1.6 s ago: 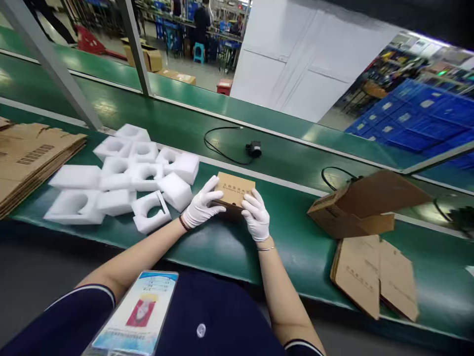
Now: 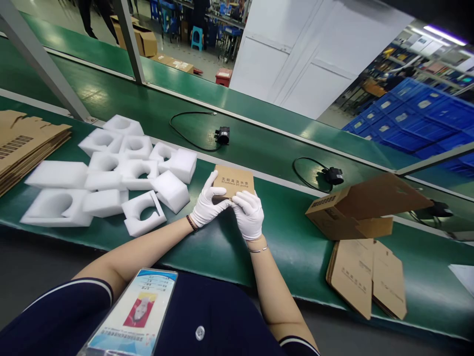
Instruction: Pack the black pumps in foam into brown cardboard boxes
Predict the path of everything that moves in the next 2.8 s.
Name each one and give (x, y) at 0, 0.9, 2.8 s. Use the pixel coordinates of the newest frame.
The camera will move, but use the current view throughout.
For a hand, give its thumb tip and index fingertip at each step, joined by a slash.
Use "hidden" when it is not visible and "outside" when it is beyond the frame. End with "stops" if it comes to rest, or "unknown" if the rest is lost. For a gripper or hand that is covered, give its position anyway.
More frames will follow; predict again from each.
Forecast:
brown cardboard box: (233, 185) (237, 178) (119, 101)
brown cardboard box: (352, 274) (352, 274) outside
left hand: (230, 202)/(223, 193) (234, 194)/(225, 186) (237, 211)/(239, 201)
right hand: (233, 203)/(233, 199) (235, 193)/(240, 187) outside

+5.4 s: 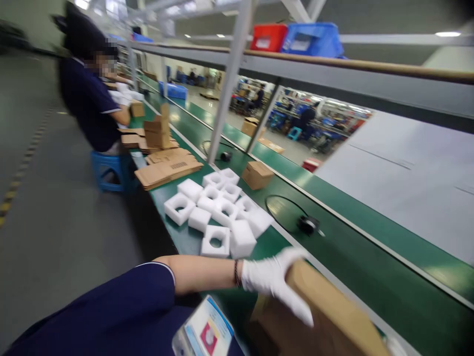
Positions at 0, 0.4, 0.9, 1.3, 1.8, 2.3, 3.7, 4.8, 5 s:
brown cardboard box: (322, 316) (315, 264) (329, 253) (316, 258) (337, 259) stops
white foam insert: (242, 238) (242, 238) (242, 238) (244, 244) (274, 264) (276, 322) outside outside (325, 297)
left hand: (306, 326)/(312, 259) (275, 226)/(275, 218) (295, 271)/(283, 230) (233, 250)/(255, 239) (265, 248)/(277, 241) (275, 307)/(284, 291) outside (347, 344)/(354, 335) (312, 276)/(326, 263)

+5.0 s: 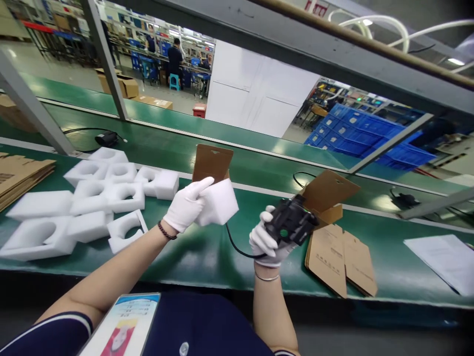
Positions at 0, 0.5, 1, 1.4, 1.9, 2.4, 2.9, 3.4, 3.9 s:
brown cardboard box: (210, 168) (210, 168) (210, 168) (210, 168) (210, 168) (210, 168) (209, 189) (210, 181) (222, 183)
white foam insert: (217, 203) (232, 217) (231, 212) (226, 218) (189, 185) (205, 223) (206, 171) (214, 184) (220, 195)
black pump with cable: (290, 222) (253, 213) (224, 192) (222, 216) (178, 177) (195, 209) (205, 159) hidden hidden
left hand: (207, 196)/(212, 181) (230, 226)/(244, 195) (222, 207)/(226, 185) (224, 240)/(223, 195) (191, 202)/(179, 167) (194, 242)/(201, 191) (193, 184)/(189, 167) (192, 188)/(195, 173) (212, 200)/(216, 192)
right hand: (300, 231)/(270, 209) (235, 222)/(257, 204) unknown

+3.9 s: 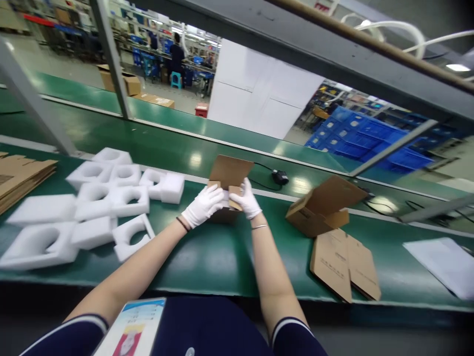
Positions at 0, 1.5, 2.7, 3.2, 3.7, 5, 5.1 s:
brown cardboard box: (227, 188) (213, 193) (176, 149) (93, 133) stops
brown cardboard box: (321, 210) (321, 210) (321, 210) (312, 203) (259, 184) (231, 175) (231, 175)
brown cardboard box: (332, 262) (332, 262) (332, 262) (332, 262) (332, 262) (283, 236) (260, 228)
left hand: (216, 204)/(219, 196) (211, 212)/(206, 201) (204, 208)/(200, 194) (208, 209)/(204, 198) (202, 207)/(199, 192) (257, 208)/(259, 198) (247, 205)/(247, 196)
right hand: (230, 191)/(238, 178) (214, 206)/(217, 211) (184, 173)/(188, 162) (309, 220)/(310, 216) (252, 201)/(252, 196) (337, 296)/(290, 252) (315, 266)/(299, 234)

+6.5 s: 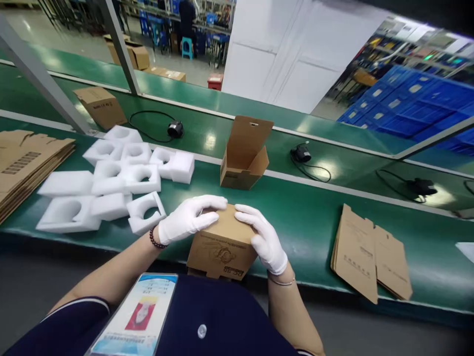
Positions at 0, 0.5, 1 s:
brown cardboard box: (224, 242) (227, 237) (202, 181)
left hand: (219, 219)/(226, 207) (213, 243)/(215, 193) (163, 176)/(172, 166)
right hand: (251, 243)/(235, 219) (259, 246)/(250, 216) (244, 210)/(250, 197)

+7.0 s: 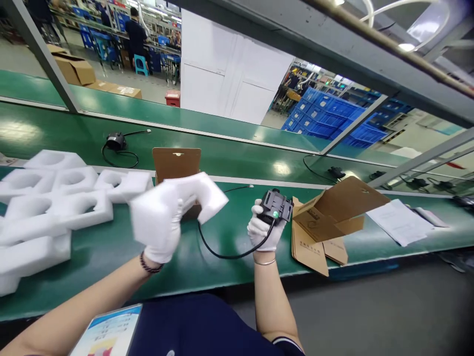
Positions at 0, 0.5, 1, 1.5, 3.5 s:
white foam insert: (174, 203) (231, 236) (214, 230) (203, 237) (181, 245)
black pump with cable: (276, 207) (240, 211) (204, 210) (216, 230) (178, 225)
left hand: (186, 196)/(192, 192) (214, 245)/(222, 211) (208, 246)/(202, 195) (226, 247)/(227, 211) (172, 276)/(186, 206)
right hand: (287, 212)/(262, 203) (217, 218)/(228, 191) unknown

